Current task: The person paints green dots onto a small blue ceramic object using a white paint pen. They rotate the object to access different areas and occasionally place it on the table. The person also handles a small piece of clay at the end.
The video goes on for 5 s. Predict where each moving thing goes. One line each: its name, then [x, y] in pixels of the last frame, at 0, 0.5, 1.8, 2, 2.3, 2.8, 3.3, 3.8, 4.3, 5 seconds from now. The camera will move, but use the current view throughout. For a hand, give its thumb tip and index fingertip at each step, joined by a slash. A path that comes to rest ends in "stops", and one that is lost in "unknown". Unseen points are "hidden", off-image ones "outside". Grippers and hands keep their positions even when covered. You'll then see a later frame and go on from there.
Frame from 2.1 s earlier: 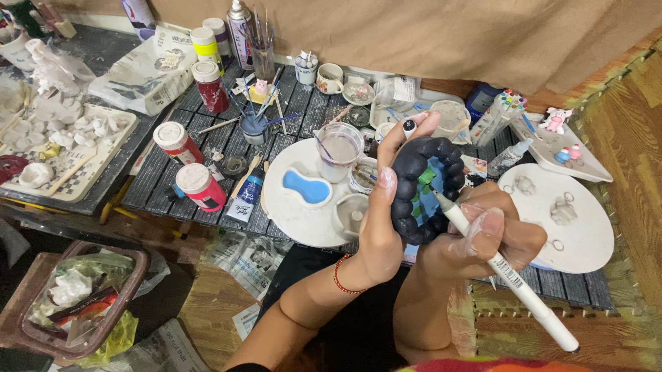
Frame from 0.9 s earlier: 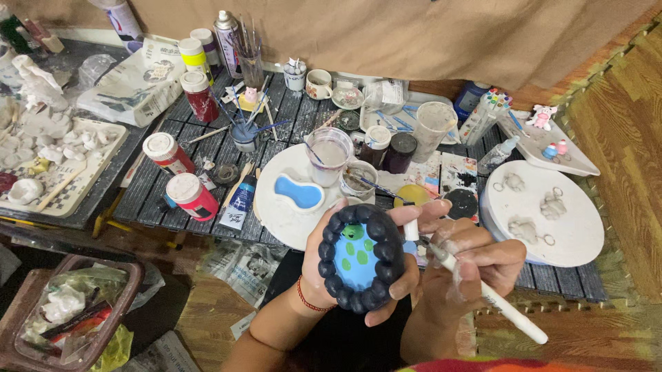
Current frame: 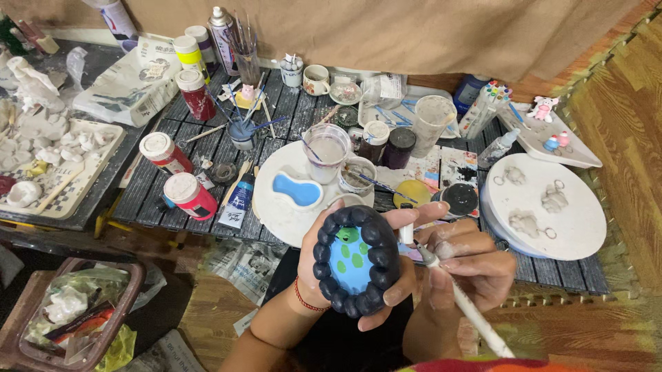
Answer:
black-rimmed blue ceramic pond dish: [356, 260] [354, 256] [386, 250] [393, 261] [404, 265] [410, 273] [424, 232] [460, 131] [468, 114] [462, 111]
white dual-tip paint pen: [468, 307] [471, 303] [483, 263] [480, 291] [489, 293] [494, 312] [534, 245] [530, 86] [517, 74] [517, 75]
left hand: [337, 191]/[444, 212] [329, 197]/[415, 203] [375, 209]/[418, 227] [390, 223]/[419, 251] [403, 231]/[428, 254] [410, 237]/[434, 259] [414, 204]/[444, 214] [439, 115]/[468, 114] [452, 97]/[476, 99] [445, 94]/[471, 95]
right hand: [439, 265]/[461, 260] [444, 267]/[462, 257] [458, 232]/[410, 204] [456, 253]/[420, 237] [465, 262]/[429, 246] [468, 272]/[436, 256] [515, 214]/[485, 208] [515, 83]/[518, 87] [504, 67]/[519, 71] [508, 69]/[503, 77]

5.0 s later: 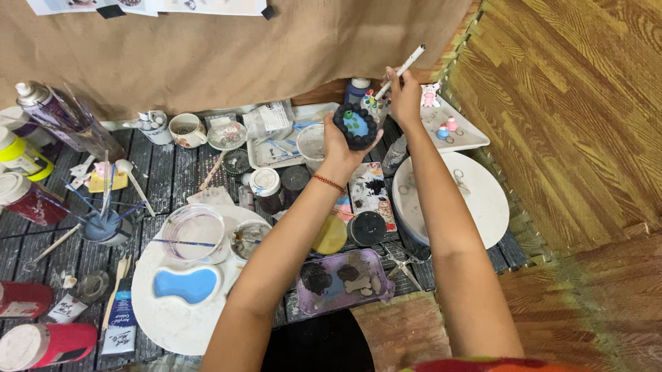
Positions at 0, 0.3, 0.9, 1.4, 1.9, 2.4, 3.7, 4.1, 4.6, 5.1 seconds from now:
black-rimmed blue ceramic pond dish: [355, 126] [363, 121] [372, 133] [387, 164] [318, 125] [361, 145] [308, 336] [322, 311] [295, 330] [293, 320]
white dual-tip paint pen: [399, 72] [404, 71] [382, 81] [381, 87] [381, 87] [389, 68] hidden hidden hidden outside
left hand: [333, 111]/[359, 107] [341, 103]/[370, 99] [350, 103]/[387, 101] [363, 136]/[409, 134] [292, 110]/[324, 105] [332, 117]/[373, 114] [279, 301]/[332, 305] [294, 294]/[336, 293] [263, 294]/[316, 285] [247, 298]/[299, 265]
right hand: [389, 69]/[388, 77] [393, 66]/[394, 76] [382, 78]/[387, 72] [425, 114]/[411, 108] [409, 102]/[409, 97] [385, 64]/[388, 67] [353, 290]/[344, 272] [345, 292]/[332, 268] [365, 287]/[361, 275] [394, 342]/[388, 335]

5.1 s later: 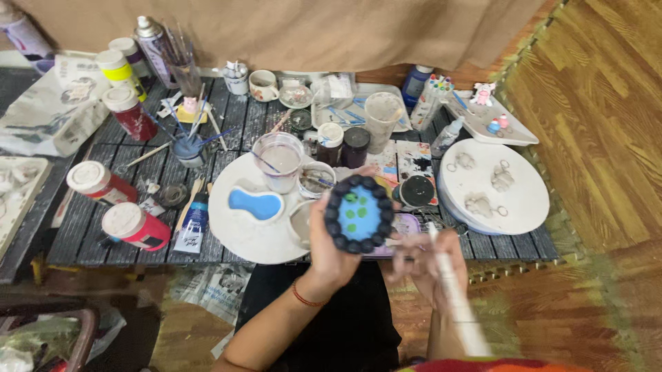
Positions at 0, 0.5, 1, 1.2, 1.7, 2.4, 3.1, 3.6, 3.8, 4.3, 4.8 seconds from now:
black-rimmed blue ceramic pond dish: [359, 214] [379, 245] stops
white dual-tip paint pen: [455, 295] [446, 292] [425, 294] [428, 295] [416, 294] [417, 293] [417, 294] stops
left hand: [326, 188]/[370, 170] [346, 209]/[397, 192] [346, 209]/[396, 193] [345, 209]/[391, 191] [347, 208]/[392, 190] [346, 209]/[392, 190] [347, 209]/[394, 191] [347, 209]/[398, 194] stops
right hand: [437, 256]/[431, 252] [432, 259]/[443, 262] [402, 250]/[419, 260] [402, 247]/[418, 255] [391, 253]/[412, 254] [389, 252]/[412, 255] [390, 254]/[412, 256] stops

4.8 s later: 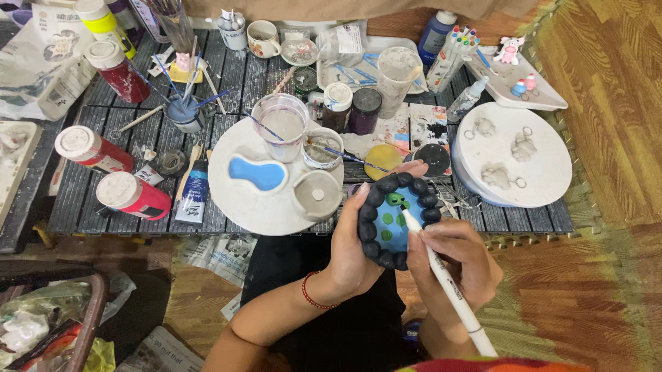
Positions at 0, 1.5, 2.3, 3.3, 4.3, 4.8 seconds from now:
black-rimmed blue ceramic pond dish: [398, 220] [401, 256] [399, 250] [410, 241] [415, 239] [416, 235]
white dual-tip paint pen: [448, 284] [514, 294] [511, 284] [588, 225] [445, 202] [445, 222]
left hand: [363, 182]/[421, 168] [387, 205]/[429, 230] [386, 201]/[428, 227] [400, 197]/[457, 187] [406, 199]/[451, 205] [402, 194]/[438, 205]
right hand: [410, 236]/[434, 238] [486, 252]/[444, 208] [491, 251]/[417, 204] [536, 207]/[550, 184] [435, 222]/[432, 208] [438, 220]/[428, 204]

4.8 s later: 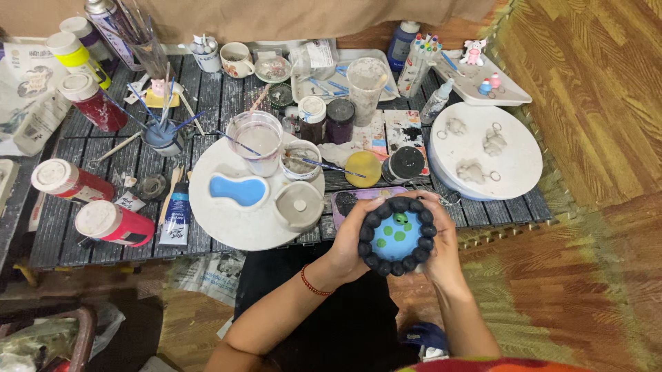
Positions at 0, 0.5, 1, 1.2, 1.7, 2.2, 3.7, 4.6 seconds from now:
black-rimmed blue ceramic pond dish: [396, 236] [397, 235] [394, 231] [380, 215] [366, 201] [375, 201] [386, 227] [386, 226]
white dual-tip paint pen: [423, 220] [425, 240] [428, 261] [432, 254] [430, 239] [493, 232] [461, 278] [459, 275]
left hand: [378, 197]/[414, 204] [383, 196]/[426, 201] [373, 193]/[412, 201] [353, 183]/[403, 182] [341, 172]/[391, 167] [346, 173]/[391, 166] [355, 192]/[396, 184] [352, 191]/[394, 184]
right hand: [417, 219]/[407, 204] [417, 223]/[412, 204] [427, 228]/[429, 213] [440, 225]/[437, 235] [451, 205]/[444, 186] [446, 213]/[446, 196] [415, 226]/[432, 234] [416, 225]/[430, 234]

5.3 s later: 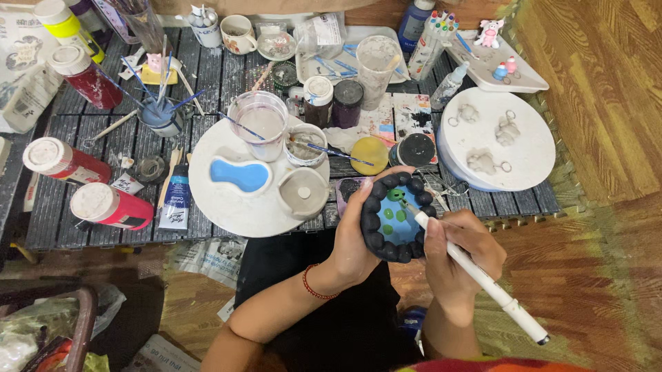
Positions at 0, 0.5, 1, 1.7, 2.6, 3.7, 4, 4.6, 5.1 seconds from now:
black-rimmed blue ceramic pond dish: [398, 217] [398, 216] [382, 228] [380, 243] [407, 259] [434, 266] stops
white dual-tip paint pen: [475, 273] [474, 272] [480, 286] [379, 289] [445, 272] [519, 336] [478, 331] [483, 326] [485, 326]
left hand: [366, 179]/[410, 171] [366, 178]/[410, 172] [366, 196]/[405, 203] [366, 217]/[396, 226] [395, 224]/[427, 232] [414, 217]/[473, 232] [412, 219]/[461, 227] stops
right hand: [432, 218]/[448, 228] [430, 217]/[444, 227] [466, 270]/[462, 252] [374, 272]/[378, 266] [444, 249]/[442, 263] [484, 302]/[490, 302] [457, 308]/[469, 302] [455, 288]/[465, 283] [456, 285]/[468, 282]

